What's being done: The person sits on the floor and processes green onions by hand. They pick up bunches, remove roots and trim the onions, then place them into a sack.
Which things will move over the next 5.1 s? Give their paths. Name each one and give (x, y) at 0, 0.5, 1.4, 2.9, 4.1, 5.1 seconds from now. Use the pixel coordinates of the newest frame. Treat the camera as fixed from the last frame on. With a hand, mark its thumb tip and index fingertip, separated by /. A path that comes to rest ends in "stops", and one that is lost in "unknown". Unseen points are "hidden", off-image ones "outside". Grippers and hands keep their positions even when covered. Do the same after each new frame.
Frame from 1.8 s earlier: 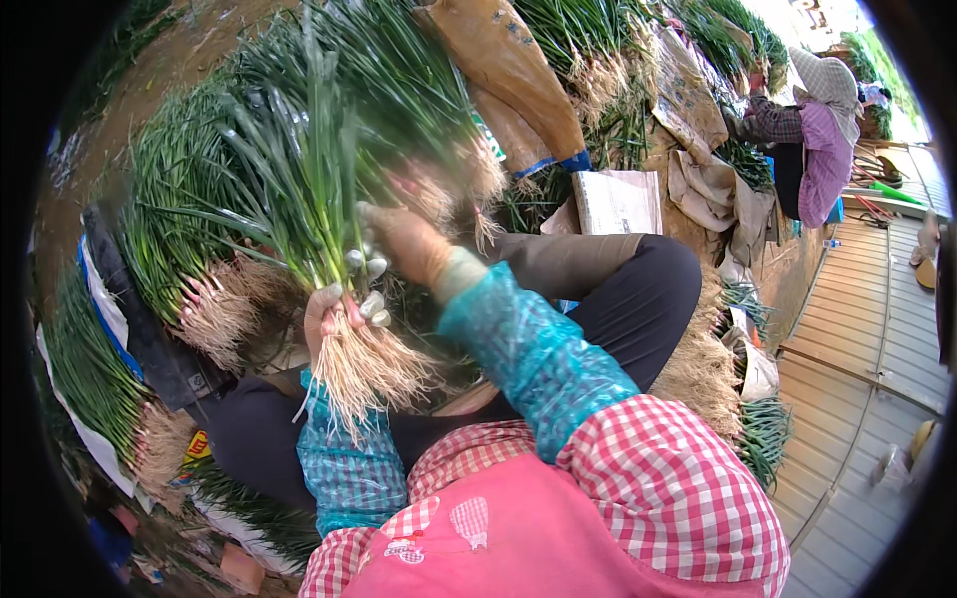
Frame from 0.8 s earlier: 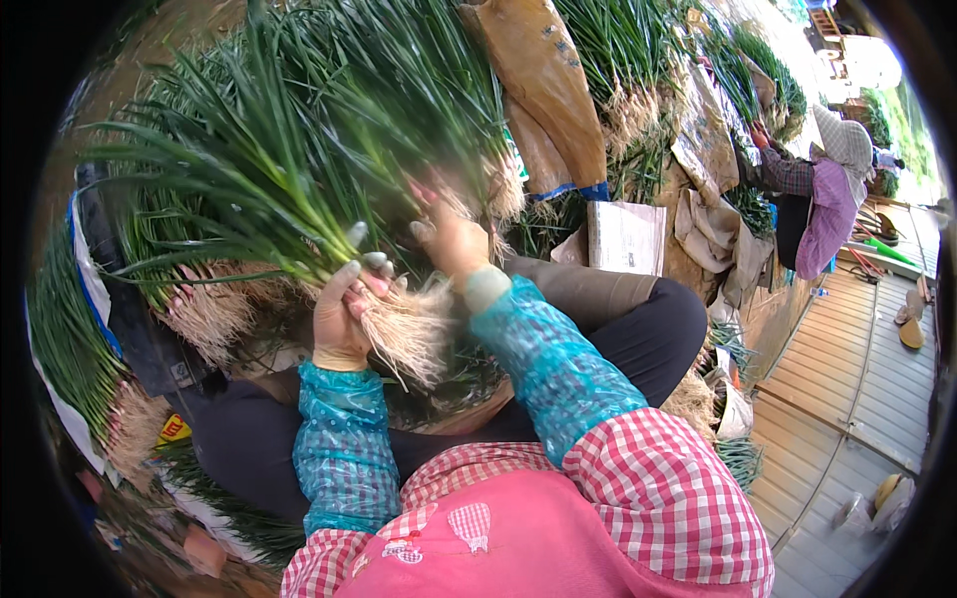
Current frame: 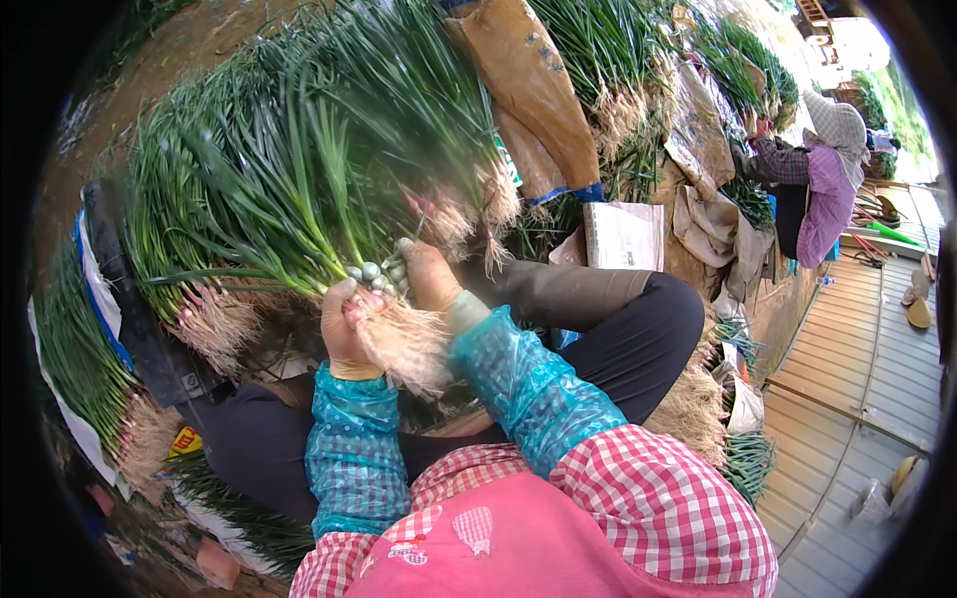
bunch of green onions: (311, 236) (289, 256) (325, 241) (290, 252) (354, 242) (339, 225)
left hand: (350, 281)/(359, 273) (306, 333)/(324, 292) (373, 286)/(394, 268) (323, 328)/(340, 283) (383, 289)/(397, 277) (382, 270)/(405, 249)
right hand: (396, 232)/(383, 254) (389, 348)/(398, 343) (424, 249)/(419, 271) (419, 331)/(428, 321) (411, 214)/(411, 231) (468, 220)/(474, 216)

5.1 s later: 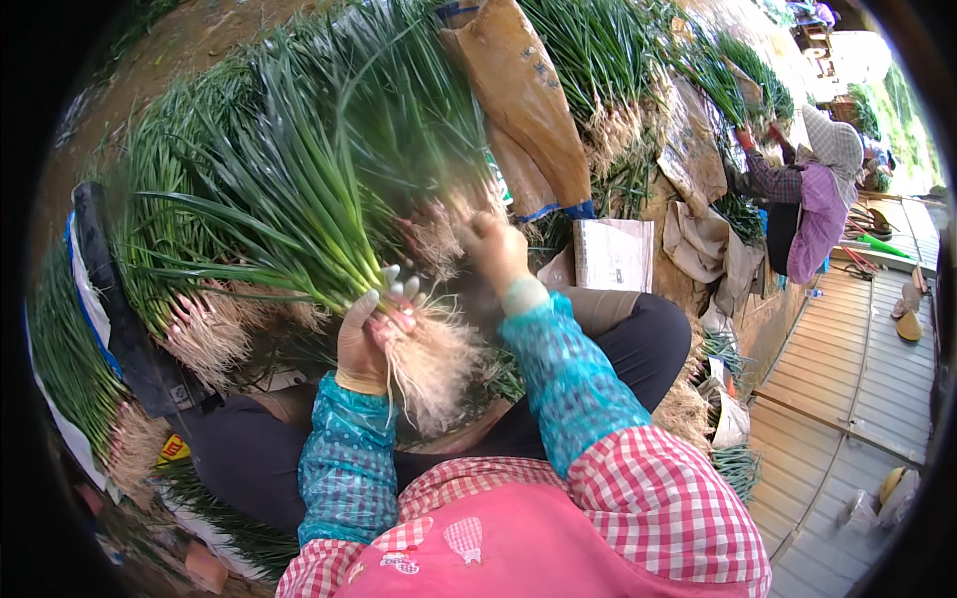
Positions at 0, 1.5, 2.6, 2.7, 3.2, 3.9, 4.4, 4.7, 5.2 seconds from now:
left hand: (372, 290)/(396, 268) (362, 303)/(382, 279) (361, 303)/(385, 278) (353, 308)/(379, 286) (329, 321)/(365, 276) (350, 299)/(385, 260) (355, 301)/(387, 269) (334, 310)/(364, 273) (346, 306)/(368, 291)
right hand: (460, 237)/(466, 232) (423, 248)/(436, 242) (463, 201)/(453, 196) (387, 228)/(386, 253) (401, 231)/(384, 249) (474, 205)/(487, 195) (435, 309)/(429, 288) (406, 314)/(390, 278) (397, 273)/(398, 266)

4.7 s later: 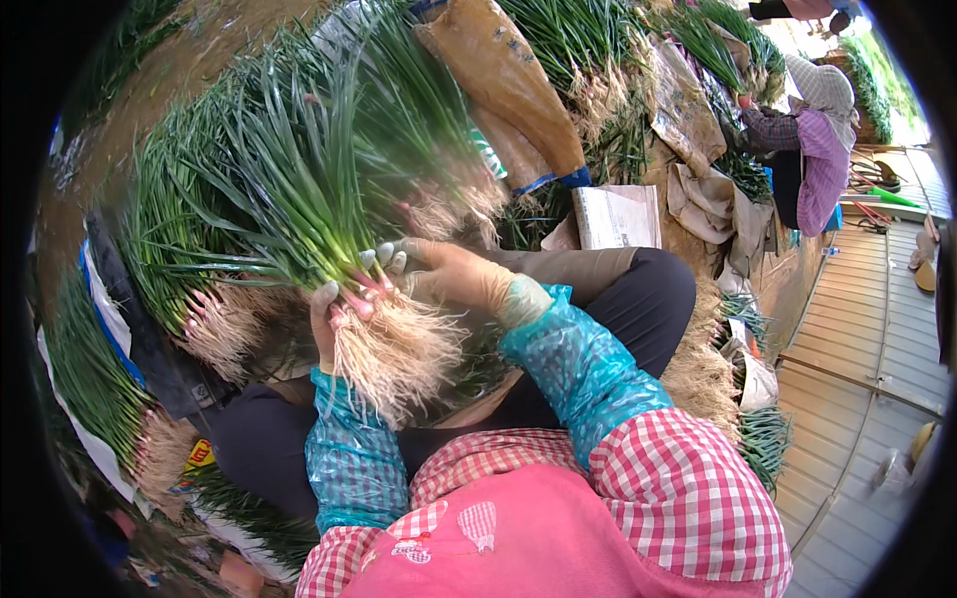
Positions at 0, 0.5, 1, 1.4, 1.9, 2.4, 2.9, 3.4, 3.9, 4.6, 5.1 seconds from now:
left hand: (332, 283)/(360, 248) (346, 282)/(367, 268) (306, 298)/(350, 259) (305, 314)/(346, 263) (364, 276)/(388, 247) (331, 288)/(367, 259) (326, 287)/(358, 239) (335, 275)/(373, 235) (353, 272)/(387, 235) (356, 278)/(388, 250) (330, 283)/(368, 254)
right hand: (404, 285)/(388, 255) (395, 250)/(397, 245) (370, 241)/(359, 257) (375, 298)/(389, 291) (450, 239)/(455, 242) (384, 221)/(372, 236) (467, 197)/(474, 201) (469, 179)/(470, 177) (458, 202)/(452, 206) (414, 273)/(418, 264) (439, 173)/(445, 182)

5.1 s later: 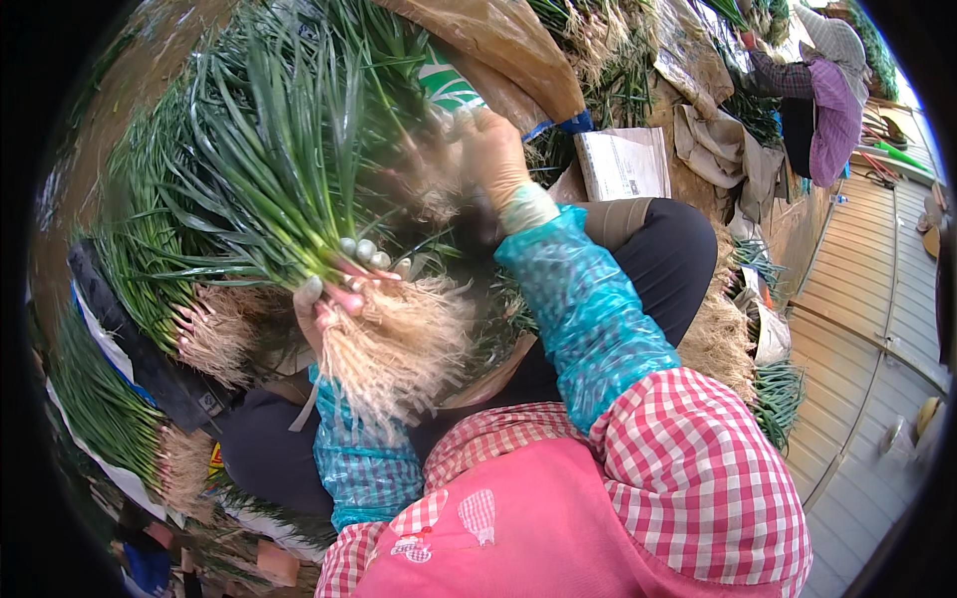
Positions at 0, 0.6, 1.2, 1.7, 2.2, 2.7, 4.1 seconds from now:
bunch of green onions: (302, 227) (295, 243) (309, 228) (259, 244) (254, 267) (212, 336) hidden
left hand: (314, 280)/(352, 240) (283, 305)/(325, 306) (299, 292)/(336, 241) (265, 337)/(276, 281) (253, 372)/(273, 309) (198, 430)/(201, 375) unknown
right hand: (425, 134)/(434, 142) (337, 224)/(343, 226) (402, 296)/(394, 269) (451, 297)/(441, 276) (364, 292)/(366, 275) (372, 431)/(351, 414) (445, 286)/(463, 265)

